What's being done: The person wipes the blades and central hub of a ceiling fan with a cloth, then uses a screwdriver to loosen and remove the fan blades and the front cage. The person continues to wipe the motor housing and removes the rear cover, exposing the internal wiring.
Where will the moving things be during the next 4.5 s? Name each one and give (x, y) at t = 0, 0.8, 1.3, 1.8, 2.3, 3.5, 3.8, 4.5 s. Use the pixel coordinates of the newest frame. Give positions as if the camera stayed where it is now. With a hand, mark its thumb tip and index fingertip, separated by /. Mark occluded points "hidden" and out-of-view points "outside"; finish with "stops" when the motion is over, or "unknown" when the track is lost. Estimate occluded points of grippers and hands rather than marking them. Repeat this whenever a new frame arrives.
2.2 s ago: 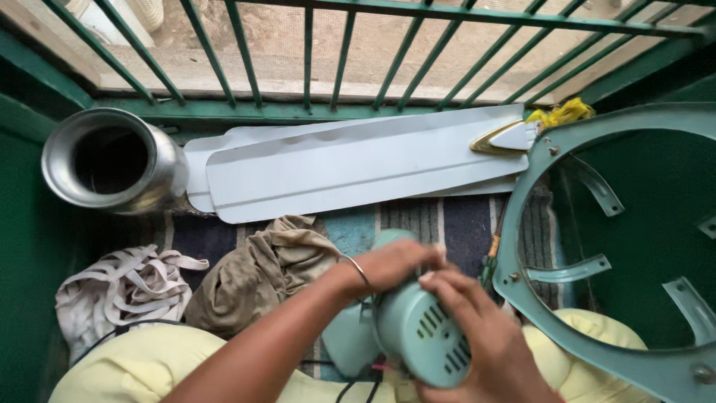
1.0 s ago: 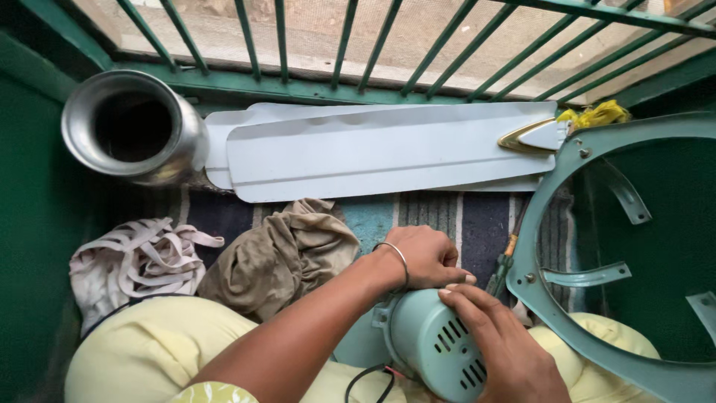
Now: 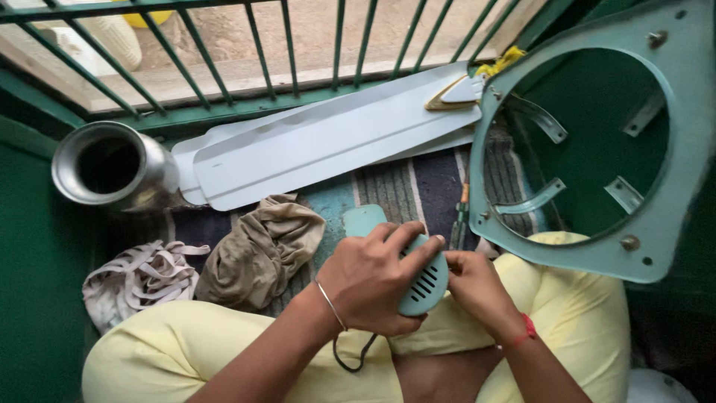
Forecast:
teal vented motor cover: (416, 275) (430, 263) (429, 276) (426, 279) (398, 279) (402, 248) (467, 287) (522, 273)
teal fan motor with blades: (386, 263) (382, 256) (382, 264) (377, 269) (368, 284) (381, 277) (401, 274) (403, 280)
left hand: (412, 316)/(435, 236) (444, 329)/(482, 261) (427, 320)/(456, 287) (432, 323)/(454, 293) (392, 220)/(389, 219) (394, 232)/(382, 231) (402, 206)/(383, 227) (401, 254)/(395, 254)
right hand: (437, 273)/(425, 267) (399, 327)/(416, 255) (398, 323)/(416, 250) (395, 326)/(415, 257) (371, 339)/(383, 225) (429, 302)/(397, 232) (469, 339)/(473, 252) (505, 315)/(551, 242)

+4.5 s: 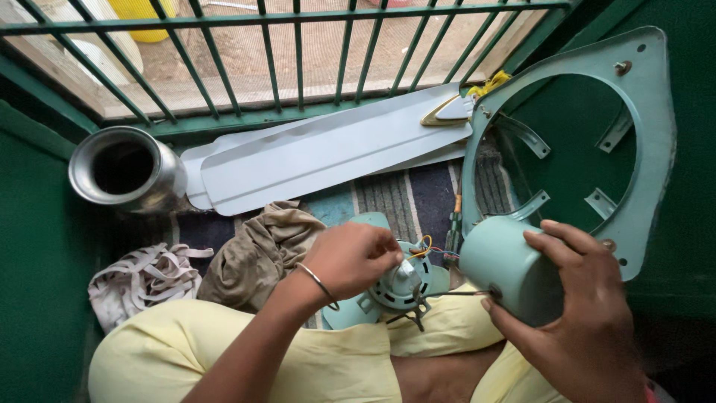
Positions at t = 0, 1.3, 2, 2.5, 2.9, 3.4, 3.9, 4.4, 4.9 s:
teal vented motor cover: (510, 269) (433, 206) (395, 204) (372, 197) (373, 195) (382, 184) (381, 198) (377, 209) (365, 197)
black power cord: (453, 293) (453, 293) (453, 293) (442, 262) (433, 239) (424, 212) (412, 211) (415, 213) (405, 197)
left hand: (398, 255)/(392, 255) (388, 185)/(405, 201) (380, 189)/(380, 176) (395, 212)/(395, 217) (384, 212)/(379, 216) (391, 203)/(393, 201) (376, 204)/(383, 200) (386, 221)/(386, 220) (371, 207)/(369, 197)
right hand: (496, 309)/(535, 239) (455, 219)/(455, 180) (430, 206)/(409, 201) (402, 226)/(401, 190) (400, 219)/(404, 200) (408, 209)/(417, 194) (413, 222)/(409, 211) (418, 219)/(418, 217) (402, 207)/(406, 199)

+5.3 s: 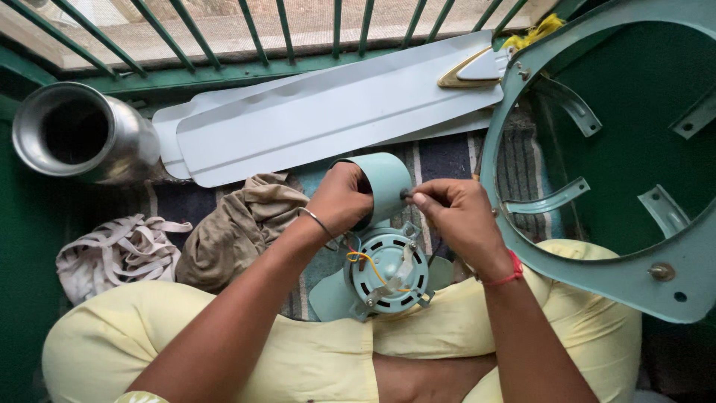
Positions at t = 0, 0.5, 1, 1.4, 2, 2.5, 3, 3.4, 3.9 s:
teal vented motor cover: (376, 188) (370, 176) (361, 176) (363, 176) (367, 176) (374, 178) (336, 165) (359, 179) (356, 190)
left hand: (384, 199)/(393, 186) (367, 186)/(372, 177) (369, 189)/(369, 177) (364, 182)/(366, 170) (369, 194)/(384, 167) (366, 206)/(362, 206) (349, 187)/(346, 185) (368, 206)/(363, 206) (364, 199)/(363, 195)
right hand: (415, 198)/(408, 199) (431, 202)/(429, 201) (402, 189)/(404, 186) (418, 205)/(413, 206) (410, 206)/(410, 207) (415, 191)/(419, 188) (420, 196)/(412, 187) (439, 182)/(426, 175) (425, 189)/(422, 186)

